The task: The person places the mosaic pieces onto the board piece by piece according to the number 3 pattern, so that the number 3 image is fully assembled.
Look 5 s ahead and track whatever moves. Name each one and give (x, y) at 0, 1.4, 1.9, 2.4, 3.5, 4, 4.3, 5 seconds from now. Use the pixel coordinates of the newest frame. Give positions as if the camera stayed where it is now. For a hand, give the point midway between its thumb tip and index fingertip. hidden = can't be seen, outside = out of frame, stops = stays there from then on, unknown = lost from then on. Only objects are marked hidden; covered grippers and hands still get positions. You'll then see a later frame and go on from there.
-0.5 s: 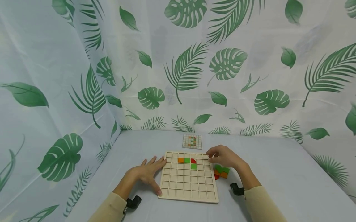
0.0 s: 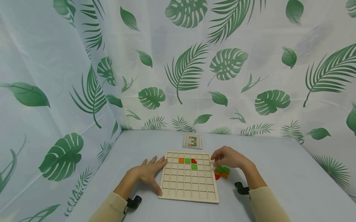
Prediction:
orange square tile: (217, 173) (217, 172) (217, 171) (215, 165) (202, 156) (198, 159) (196, 164) (195, 170)
right hand: (218, 163) (223, 172) (223, 171) (220, 165) (207, 154) (203, 158) (202, 162) (200, 168)

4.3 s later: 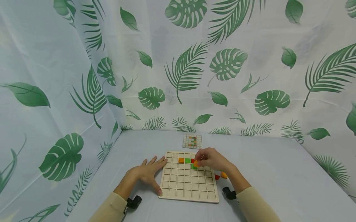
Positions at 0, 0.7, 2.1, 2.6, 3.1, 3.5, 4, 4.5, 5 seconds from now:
orange square tile: (196, 164) (195, 170) (194, 173) stops
right hand: (201, 162) (200, 168) (200, 172) (200, 172) (200, 173) (202, 164) (208, 160) (215, 160) (218, 161)

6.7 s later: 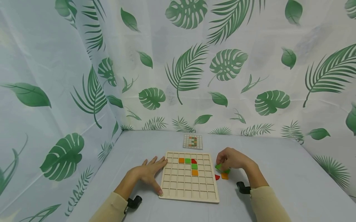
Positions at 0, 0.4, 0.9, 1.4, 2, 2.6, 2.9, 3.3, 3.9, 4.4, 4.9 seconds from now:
green square tile: (219, 166) (212, 161) (206, 158) (198, 159) (192, 157) (188, 168) (188, 171) stops
right hand: (224, 167) (216, 160) (211, 157) (203, 157) (197, 155) (193, 166) (193, 168) (193, 170) (194, 172) (193, 172) (193, 169)

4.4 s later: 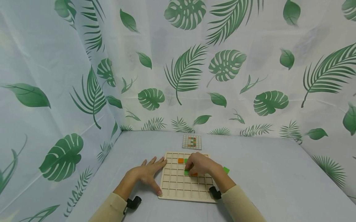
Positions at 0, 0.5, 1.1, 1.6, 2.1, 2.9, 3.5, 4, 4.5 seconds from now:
right hand: (192, 172) (192, 170) (200, 159) (210, 157) (215, 158) (221, 163) stops

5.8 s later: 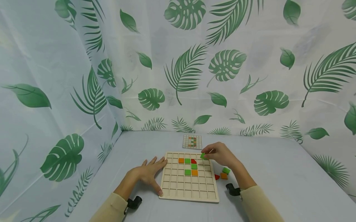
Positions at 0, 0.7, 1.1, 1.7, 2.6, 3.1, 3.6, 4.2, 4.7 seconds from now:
green square tile: (203, 156) (197, 160) (194, 165) (195, 173) (195, 178) stops
right hand: (209, 154) (202, 157) (199, 163) (199, 170) (200, 175) (200, 177) (200, 178) (201, 179) (201, 172)

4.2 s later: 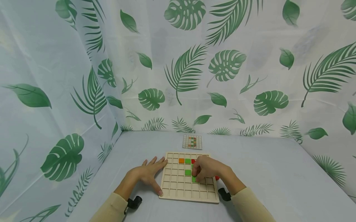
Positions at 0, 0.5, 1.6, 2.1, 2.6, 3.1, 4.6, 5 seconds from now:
red quarter-circle tile: (217, 178) (217, 178) (217, 178) (217, 178) (217, 178) (216, 176) (217, 175) (216, 169)
right hand: (201, 179) (201, 171) (221, 159) (223, 162) (224, 170) (222, 176) (223, 175) (221, 169)

